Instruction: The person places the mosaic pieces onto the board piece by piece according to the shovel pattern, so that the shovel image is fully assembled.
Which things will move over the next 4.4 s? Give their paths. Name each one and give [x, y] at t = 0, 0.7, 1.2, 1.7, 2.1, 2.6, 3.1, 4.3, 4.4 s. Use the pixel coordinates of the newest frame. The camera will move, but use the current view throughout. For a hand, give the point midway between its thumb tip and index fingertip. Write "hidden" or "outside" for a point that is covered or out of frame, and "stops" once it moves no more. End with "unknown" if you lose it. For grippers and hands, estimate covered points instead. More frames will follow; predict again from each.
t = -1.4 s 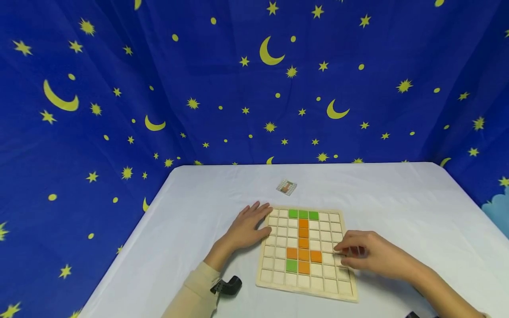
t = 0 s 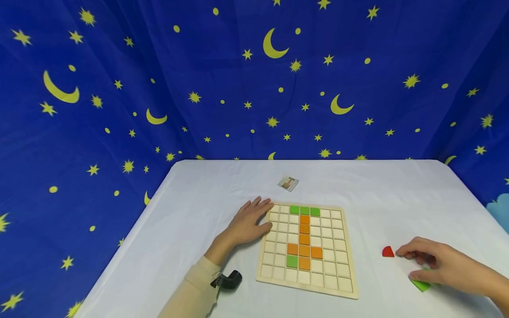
green square tile: [420, 283] [413, 271] [411, 269] [399, 265] [386, 256] [368, 249] [351, 247] [323, 251] [321, 253]
right hand: [400, 265] [403, 272] [402, 272] [389, 268] [377, 258] [360, 251] [343, 249] [316, 254] [313, 256]

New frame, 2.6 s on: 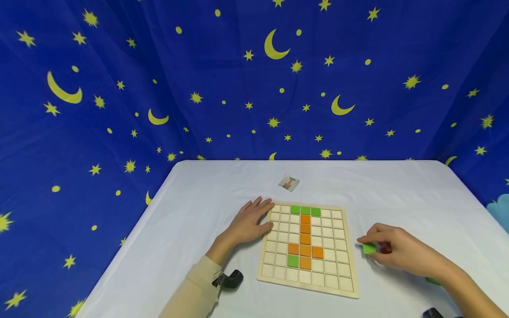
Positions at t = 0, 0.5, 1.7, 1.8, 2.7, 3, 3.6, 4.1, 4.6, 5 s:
green square tile: [369, 249] [351, 247] [324, 250] [322, 253] [317, 263] stops
right hand: [360, 251] [343, 249] [316, 254] [314, 256] [311, 267] [310, 267] [310, 269] [313, 266] [329, 254] [355, 250]

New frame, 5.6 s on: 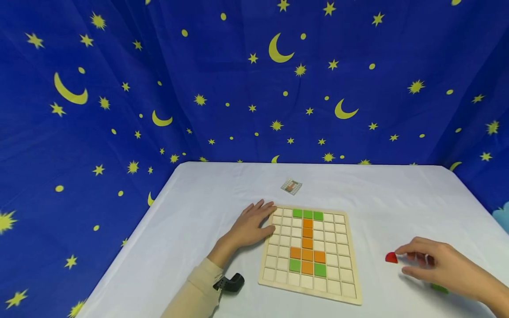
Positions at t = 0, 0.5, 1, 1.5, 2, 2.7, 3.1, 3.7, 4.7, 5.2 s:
green square tile: [439, 287] [439, 287] [438, 284] [437, 281] [428, 273] [393, 257] [381, 253] [362, 250] [335, 254] [317, 267]
right hand: [396, 263] [429, 276] [436, 285] [434, 283] [423, 274] [389, 259] [377, 256] [359, 252] [332, 256] [314, 271]

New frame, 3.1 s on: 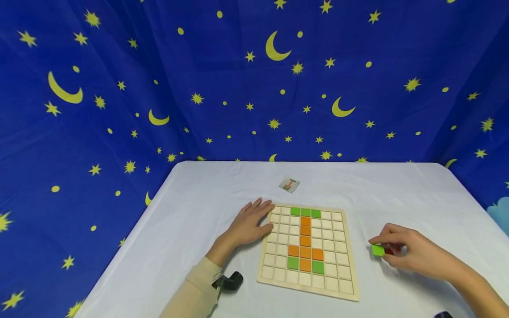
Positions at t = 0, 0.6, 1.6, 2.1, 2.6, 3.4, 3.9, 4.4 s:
green square tile: [378, 250] [359, 247] [333, 252] [315, 265] [306, 276] stops
right hand: [374, 252] [356, 249] [330, 254] [312, 268] [301, 279] [302, 282] [306, 274] [329, 256]

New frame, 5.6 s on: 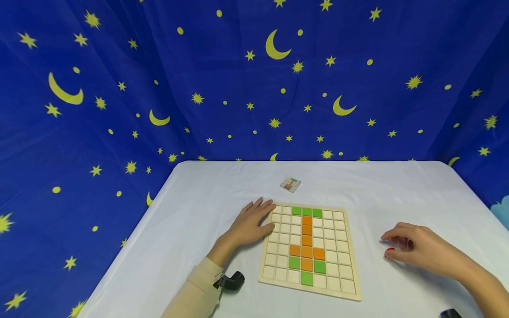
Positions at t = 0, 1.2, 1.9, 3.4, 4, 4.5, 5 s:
red quarter-circle tile: [390, 251] [381, 254] [371, 253] [332, 254] [318, 255] [312, 261] [304, 265]
right hand: [381, 249] [376, 256] [367, 256] [325, 256] [312, 259] [306, 264] [298, 269]

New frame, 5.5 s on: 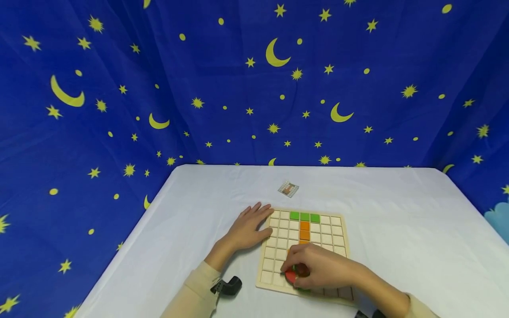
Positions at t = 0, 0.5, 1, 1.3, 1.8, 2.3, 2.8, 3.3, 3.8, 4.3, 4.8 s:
right hand: [285, 279] [282, 285] [285, 287] [286, 285] [292, 274] [325, 259] [357, 267] [378, 279] [399, 298] [415, 307] [415, 309]

